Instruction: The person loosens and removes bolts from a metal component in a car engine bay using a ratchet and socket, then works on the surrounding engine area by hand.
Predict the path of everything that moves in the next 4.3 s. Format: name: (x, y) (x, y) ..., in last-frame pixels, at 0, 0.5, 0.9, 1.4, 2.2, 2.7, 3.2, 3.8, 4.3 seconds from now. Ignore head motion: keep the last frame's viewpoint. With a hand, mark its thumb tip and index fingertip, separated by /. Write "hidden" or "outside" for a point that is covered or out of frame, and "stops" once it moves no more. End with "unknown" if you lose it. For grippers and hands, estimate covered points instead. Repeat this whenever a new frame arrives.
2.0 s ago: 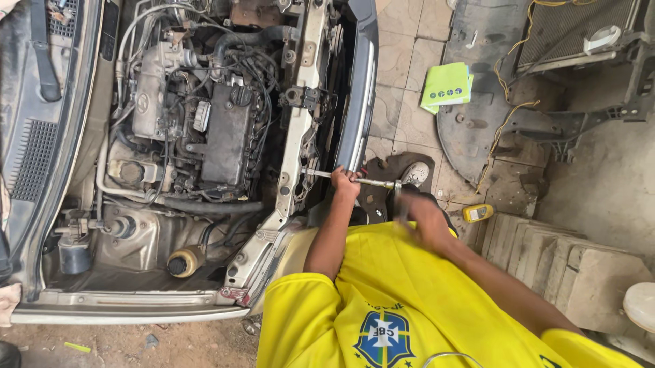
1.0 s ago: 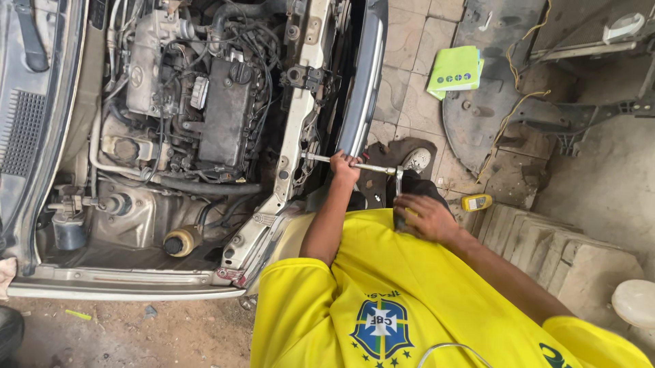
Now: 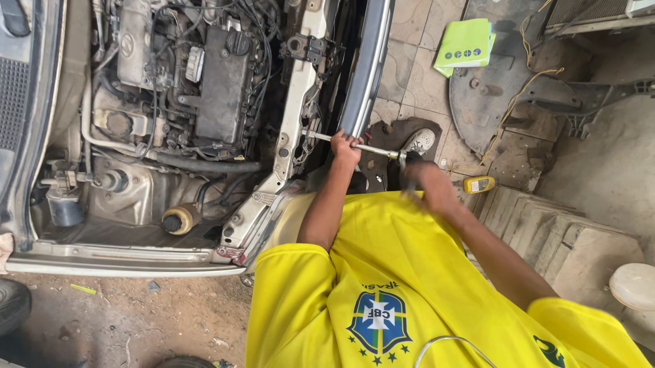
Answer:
right hand: (406, 186)/(410, 172) (434, 98)/(432, 99) (412, 167)/(418, 156) (429, 118)/(431, 114) (429, 103)/(433, 105) (425, 115)/(425, 107) (415, 170)/(417, 155) (432, 82)/(431, 86) (408, 163)/(411, 145)

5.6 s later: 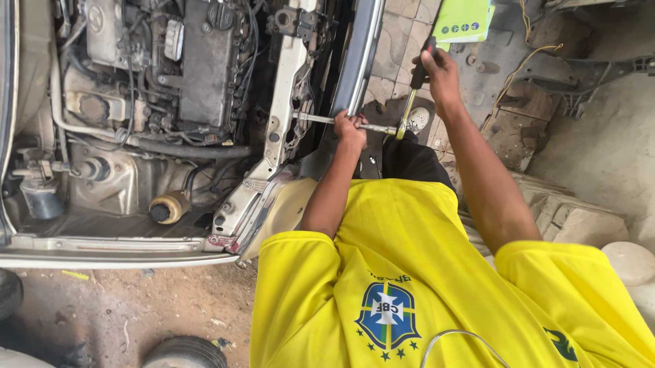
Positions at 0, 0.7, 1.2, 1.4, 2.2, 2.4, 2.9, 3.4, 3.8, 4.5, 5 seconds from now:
ratchet wrench with extension bar and socket: (400, 132) (395, 127) (394, 130) (393, 130) (396, 119) (394, 129) (398, 129) (404, 118) (403, 124) (421, 152) (413, 146)
left hand: (346, 106)/(347, 116) (341, 102)/(341, 112) (337, 101)/(337, 112) (335, 101)/(337, 110) (335, 99)/(338, 107) (333, 103)/(338, 110) (341, 106)/(346, 111) (342, 102)/(346, 108) (348, 111)/(353, 110) (376, 114)/(379, 120) (362, 122)/(366, 129)
right hand: (424, 55)/(421, 55) (406, 118)/(410, 101) (406, 120)/(411, 108) (397, 194)/(395, 172) (409, 73)/(410, 71) (393, 153)/(398, 136) (399, 149)/(410, 129) (416, 100)/(422, 90) (421, 90)/(422, 88) (443, 135)/(462, 127) (426, 124)/(441, 113)

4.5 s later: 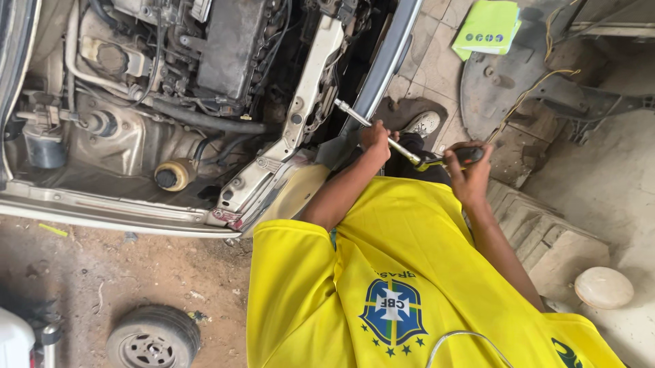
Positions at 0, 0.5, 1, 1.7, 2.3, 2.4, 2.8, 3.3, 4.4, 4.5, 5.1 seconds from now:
ratchet wrench with extension bar and socket: (422, 164) (416, 156) (415, 157) (410, 157) (391, 166) (395, 163) (394, 164) (392, 160) (395, 156) stops
left hand: (380, 119)/(382, 125) (365, 126)/(368, 133) (363, 127)/(367, 133) (363, 127)/(366, 132) (354, 123)/(354, 136) (353, 123)/(352, 135) (353, 125)/(350, 138) (351, 122)/(348, 133) stops
right hand: (449, 151)/(467, 145) (434, 139)/(450, 129) (434, 136)/(449, 130) (435, 145)/(448, 139) (415, 167)/(420, 155) (428, 141)/(430, 129) (441, 97)/(434, 101) (426, 141)/(423, 133) (438, 74)/(428, 84) (439, 72)/(430, 83) (404, 176)/(402, 157)

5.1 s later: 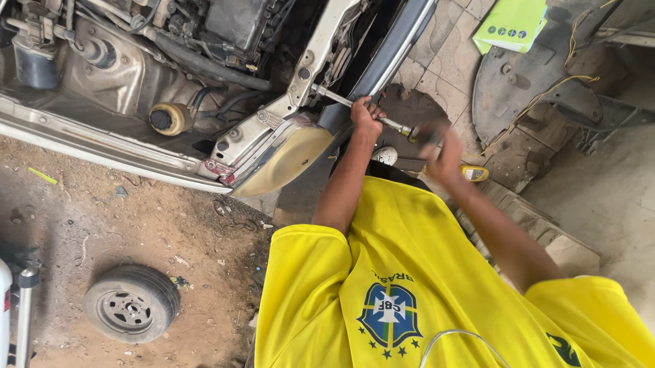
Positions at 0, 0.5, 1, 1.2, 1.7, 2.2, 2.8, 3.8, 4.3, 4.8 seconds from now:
ratchet wrench with extension bar and socket: (411, 133) (412, 138) (411, 141) (409, 140) (412, 136) (411, 139) (408, 140) (407, 138) stops
right hand: (422, 148)/(423, 131) (466, 75)/(452, 79) (468, 91)/(454, 92) (473, 56)/(457, 68) (415, 173)/(421, 154) (468, 62)/(460, 66) (458, 87)/(456, 79) (469, 61)/(460, 61) (397, 189)/(401, 180) (456, 63)/(453, 65)

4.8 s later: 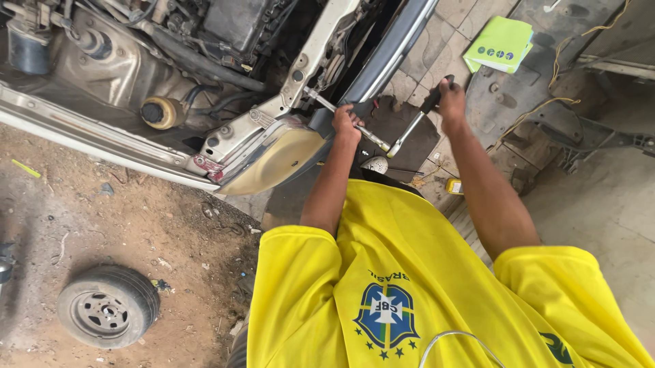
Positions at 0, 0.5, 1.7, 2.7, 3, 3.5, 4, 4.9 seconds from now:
right hand: (443, 77)/(440, 80) (384, 181)/(388, 172) (447, 78)/(451, 76) (448, 82)/(443, 84) (427, 121)/(431, 114) (442, 93)/(447, 84) (396, 174)/(402, 162) (397, 170)/(405, 160)

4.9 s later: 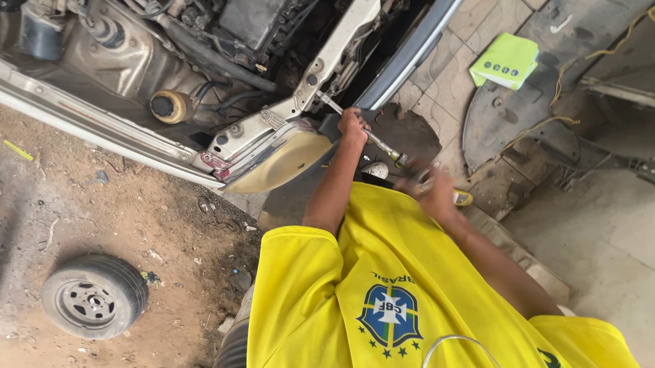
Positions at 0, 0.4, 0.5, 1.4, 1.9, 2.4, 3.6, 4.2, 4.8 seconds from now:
ratchet wrench with extension bar and socket: (400, 159) (403, 157) (403, 158) (409, 147) (399, 159) (404, 155) (380, 190) (317, 111) (320, 44)
left hand: (357, 109)/(354, 115) (358, 109)/(355, 116) (358, 109)/(355, 116) (356, 103)/(354, 113) (360, 106)/(361, 117) (362, 109)/(362, 116) (364, 124)/(365, 126) (307, 97)/(303, 91) (272, 58)/(263, 61)
right hand: (404, 181)/(413, 172) (459, 100)/(460, 96) (457, 93)/(457, 94) (459, 91)/(460, 88) (405, 177)/(411, 161) (408, 169)/(416, 154) (457, 172)/(457, 164) (440, 110)/(427, 118) (370, 24)/(360, 33)

